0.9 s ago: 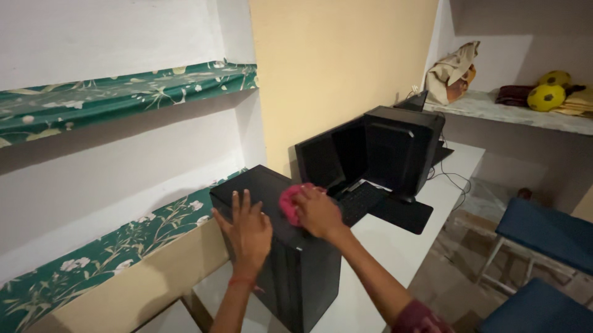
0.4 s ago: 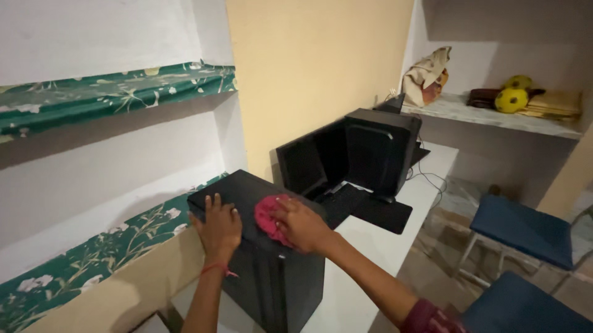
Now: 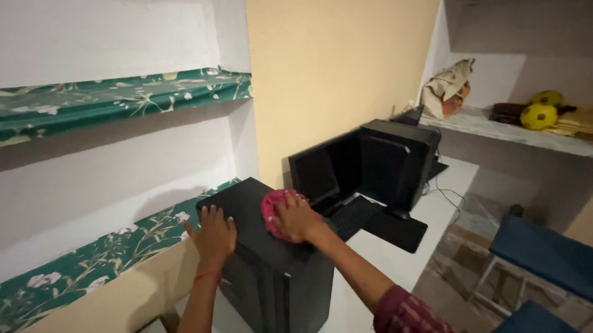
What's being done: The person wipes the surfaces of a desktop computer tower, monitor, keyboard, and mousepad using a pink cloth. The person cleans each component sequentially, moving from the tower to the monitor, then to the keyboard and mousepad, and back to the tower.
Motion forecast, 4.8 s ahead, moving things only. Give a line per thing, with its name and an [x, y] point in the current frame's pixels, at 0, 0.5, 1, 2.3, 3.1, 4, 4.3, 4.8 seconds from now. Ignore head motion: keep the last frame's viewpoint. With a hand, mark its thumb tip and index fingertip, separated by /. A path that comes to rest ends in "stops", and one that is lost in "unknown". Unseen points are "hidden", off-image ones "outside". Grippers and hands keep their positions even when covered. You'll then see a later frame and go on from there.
pink cloth: [280, 212] [258, 220] [266, 198] [268, 204] [286, 203] [302, 222] [294, 212] [315, 217]
left hand: [229, 220]/[220, 210] [226, 222]/[220, 212] [229, 216]/[219, 206] [250, 217]/[235, 204] [271, 214]/[256, 203] stops
right hand: [271, 223]/[274, 206] [255, 244]/[255, 217] [258, 220]/[258, 201] [274, 230]/[266, 213] [285, 218]/[284, 197] [304, 236]/[300, 215] [295, 219]/[289, 202] [311, 212]/[308, 203]

